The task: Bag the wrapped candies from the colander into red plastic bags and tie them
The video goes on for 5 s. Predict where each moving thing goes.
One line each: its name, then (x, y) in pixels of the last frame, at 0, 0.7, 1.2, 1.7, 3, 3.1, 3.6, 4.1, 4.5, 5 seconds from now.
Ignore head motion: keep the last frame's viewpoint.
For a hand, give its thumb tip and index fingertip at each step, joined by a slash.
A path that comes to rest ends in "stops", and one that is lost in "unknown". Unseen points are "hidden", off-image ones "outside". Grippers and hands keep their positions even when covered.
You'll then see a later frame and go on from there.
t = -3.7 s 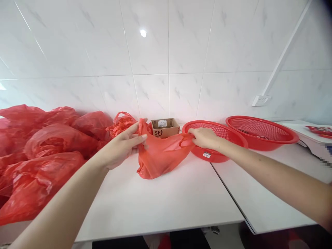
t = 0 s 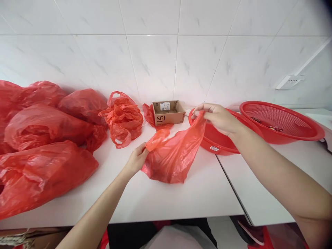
red plastic bag: (174, 156) (169, 146) (169, 151) (159, 156) (156, 168) (159, 168) (162, 164) (166, 163) (165, 165) (167, 166)
left hand: (152, 146)/(154, 148) (150, 165)/(151, 164) (156, 148)/(157, 142) (123, 119)/(127, 115) (143, 153)/(156, 159) (140, 150)/(152, 155) (133, 159)/(145, 153) (146, 155)/(151, 149) (149, 150)/(152, 146) (152, 153)/(153, 155)
right hand: (197, 112)/(196, 113) (192, 117)/(191, 119) (189, 120)/(186, 120) (181, 114)/(184, 111) (155, 131)/(148, 133) (154, 134)/(148, 136) (177, 129)/(176, 136) (176, 141)/(173, 141) (167, 155)/(164, 146) (175, 155)/(165, 149)

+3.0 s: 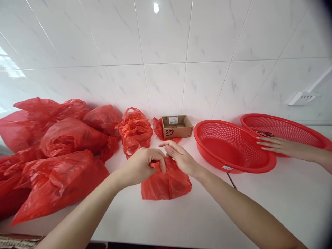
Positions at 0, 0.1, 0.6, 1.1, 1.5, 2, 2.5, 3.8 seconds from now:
red plastic bag: (166, 182) (169, 182) (170, 178) (174, 177) (174, 180) (175, 180) (175, 182) (179, 184)
left hand: (154, 165)/(166, 172) (151, 162)/(162, 167) (144, 170)/(155, 165) (155, 167)/(160, 162) (159, 163)/(161, 158) (160, 166)/(161, 168) (160, 168)/(161, 174) (157, 171)/(155, 158)
right hand: (166, 144)/(160, 146) (165, 148)/(159, 149) (186, 144)/(184, 150) (185, 155)/(181, 155) (176, 169)/(173, 159) (183, 170)/(173, 163) (183, 171)/(173, 165) (191, 157)/(191, 157)

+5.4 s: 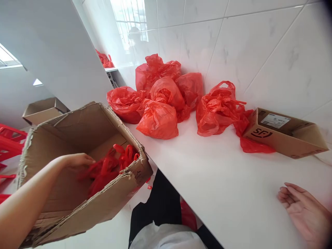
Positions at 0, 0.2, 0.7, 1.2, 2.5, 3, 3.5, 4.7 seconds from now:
red plastic bag: hidden hidden (237, 97) (267, 47) (289, 173) (320, 184) outside (286, 180)
crumpled red plastic bag: hidden hidden hidden (249, 72) (261, 123) stops
left hand: (98, 156)/(94, 156) (106, 138)/(106, 134) (237, 100)/(240, 97) (256, 51)/(250, 55) (254, 147)/(249, 146) unknown
right hand: (287, 189)/(288, 187) (285, 187)/(286, 185) (287, 184)/(282, 183) (291, 185)/(282, 185) outside outside outside (302, 205)/(307, 198)

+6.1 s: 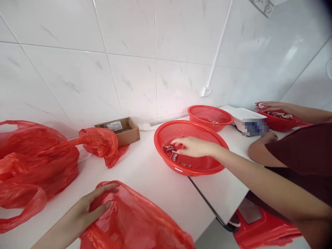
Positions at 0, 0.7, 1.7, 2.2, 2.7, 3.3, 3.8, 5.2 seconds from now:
red plastic bag: (132, 223) (142, 203) (146, 196) (154, 206) (153, 204) (153, 206) (153, 204) (150, 209)
dark red wrapped candy: (168, 148) (180, 152) (137, 205) stops
red candy packet with white circles: (174, 156) (184, 155) (141, 186) (148, 206) stops
red candy packet with black and white lettering: (187, 165) (187, 165) hidden hidden (181, 159) (155, 193) stops
red and white wrapped candy: (177, 138) (177, 138) (177, 138) (177, 138) (177, 138) (177, 138) (182, 143) (130, 200)
left hand: (112, 198)/(116, 181) (116, 179)/(114, 170) (116, 180)/(114, 167) (126, 201)/(124, 169) (126, 201)/(127, 171) (126, 200)/(125, 170) (126, 199)/(124, 170) (123, 202)/(124, 171)
right hand: (178, 156)/(170, 148) (183, 160)/(181, 156) (139, 175)/(146, 180) (167, 153)/(163, 148) (185, 161)/(184, 159) (167, 139)/(161, 135) (184, 150)/(180, 143) (177, 182)/(170, 167)

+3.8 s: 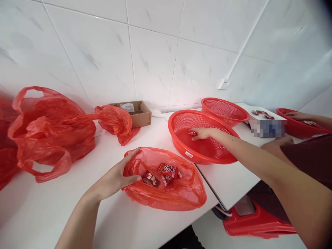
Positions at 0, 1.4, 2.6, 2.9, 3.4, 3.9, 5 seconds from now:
red plastic bag: (165, 181) (162, 184) (160, 183) (134, 170) (116, 169) (90, 167) (89, 158)
red plastic colander: (204, 137) (205, 141) (203, 129) stops
red and white wrapped candy: (192, 133) (149, 173) (149, 173) hidden hidden hidden hidden
left hand: (141, 173)/(139, 149) (139, 175)/(139, 149) (109, 164)/(109, 173) (5, 130)/(26, 143) (23, 143)/(39, 113) outside outside
right hand: (194, 139)/(191, 133) (189, 166)/(182, 153) (193, 159)/(182, 154) (193, 134)/(175, 129) (167, 148)/(148, 148) (159, 88)/(145, 73) (141, 82)/(126, 78)

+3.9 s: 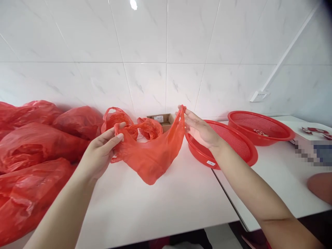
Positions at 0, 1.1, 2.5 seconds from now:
left hand: (122, 135)/(122, 123) (119, 132)/(121, 129) (139, 149)/(150, 150)
right hand: (188, 118)/(180, 108) (179, 117)/(171, 113) (157, 135)/(151, 127)

